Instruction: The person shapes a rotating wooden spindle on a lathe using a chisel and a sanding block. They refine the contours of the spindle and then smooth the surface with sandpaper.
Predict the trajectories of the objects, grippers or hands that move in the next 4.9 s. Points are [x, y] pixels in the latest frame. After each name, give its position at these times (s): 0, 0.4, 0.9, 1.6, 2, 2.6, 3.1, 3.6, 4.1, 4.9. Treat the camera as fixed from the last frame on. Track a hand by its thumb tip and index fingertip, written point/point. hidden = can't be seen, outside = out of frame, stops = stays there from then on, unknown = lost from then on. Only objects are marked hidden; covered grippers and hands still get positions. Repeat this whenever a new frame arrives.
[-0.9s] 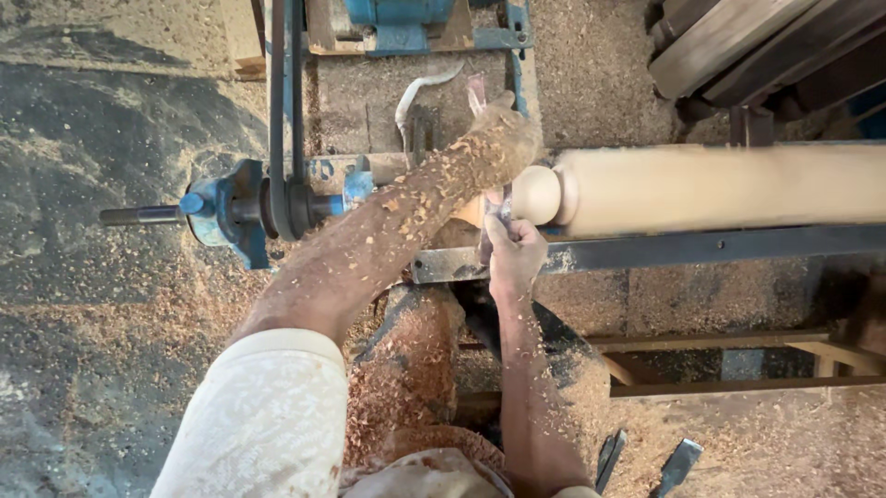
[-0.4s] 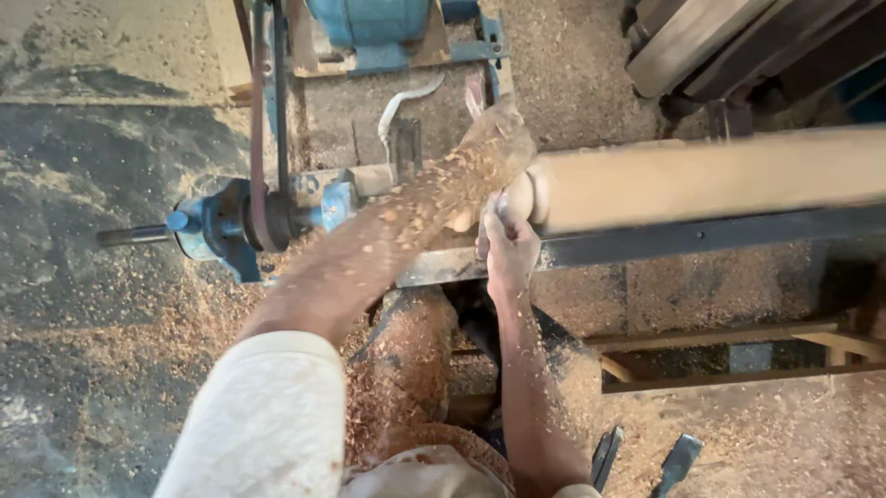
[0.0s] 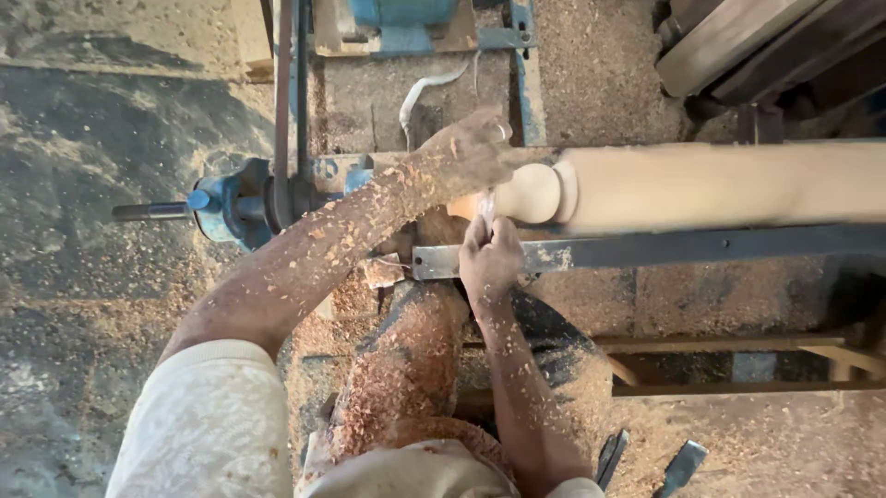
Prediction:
pinkish sandpaper strip: [487, 180] [493, 170] [496, 168] [492, 172] [501, 165] [463, 192] [464, 194] [458, 182] [462, 174] [446, 160]
left hand: [457, 159]/[502, 117] [452, 92]/[495, 97] [518, 180]/[517, 164] [507, 165]/[501, 166] [516, 175]/[519, 157] [473, 186]/[461, 176] [473, 189]/[475, 163] [468, 181]/[472, 155] [468, 175]/[478, 167] [445, 174]/[478, 149]
right hand: [479, 216]/[487, 235] [486, 211]/[493, 222] [487, 216]/[495, 234] [487, 218]/[487, 234] [506, 212]/[510, 217] [467, 239]/[486, 209] [455, 250]/[478, 211] [472, 240]/[480, 208] [473, 223]/[475, 228] [456, 209]/[463, 222]

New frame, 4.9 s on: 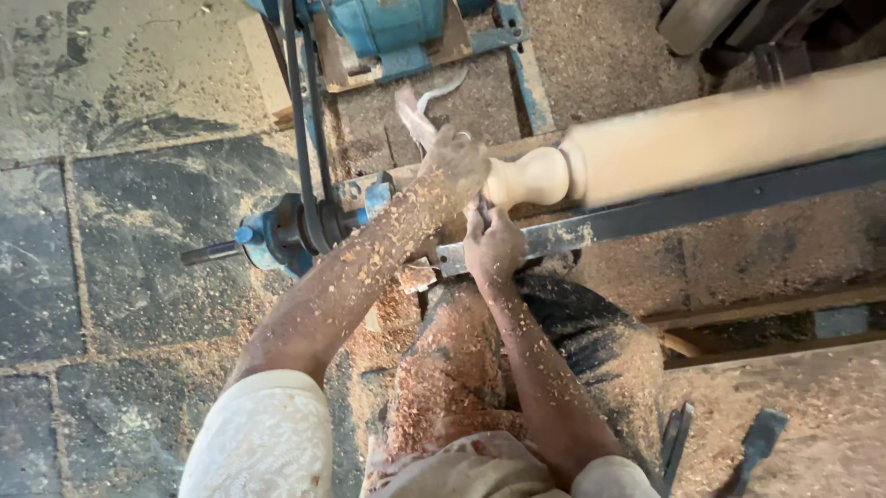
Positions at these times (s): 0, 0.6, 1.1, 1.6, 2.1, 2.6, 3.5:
pinkish sandpaper strip: [454, 162] [459, 167] [455, 164] [460, 165] [466, 166] [454, 164] [496, 148]
left hand: [452, 173]/[480, 144] [445, 213]/[471, 170] [476, 187]/[479, 174] [473, 192]/[479, 175] [473, 207]/[493, 177] [386, 184]/[433, 148] [510, 153]/[525, 139]
right hand: [474, 206]/[483, 218] [478, 207]/[483, 214] [477, 207]/[483, 219] [480, 208]/[483, 219] [486, 213]/[487, 225] [474, 205]/[484, 213] [508, 196]/[507, 204]

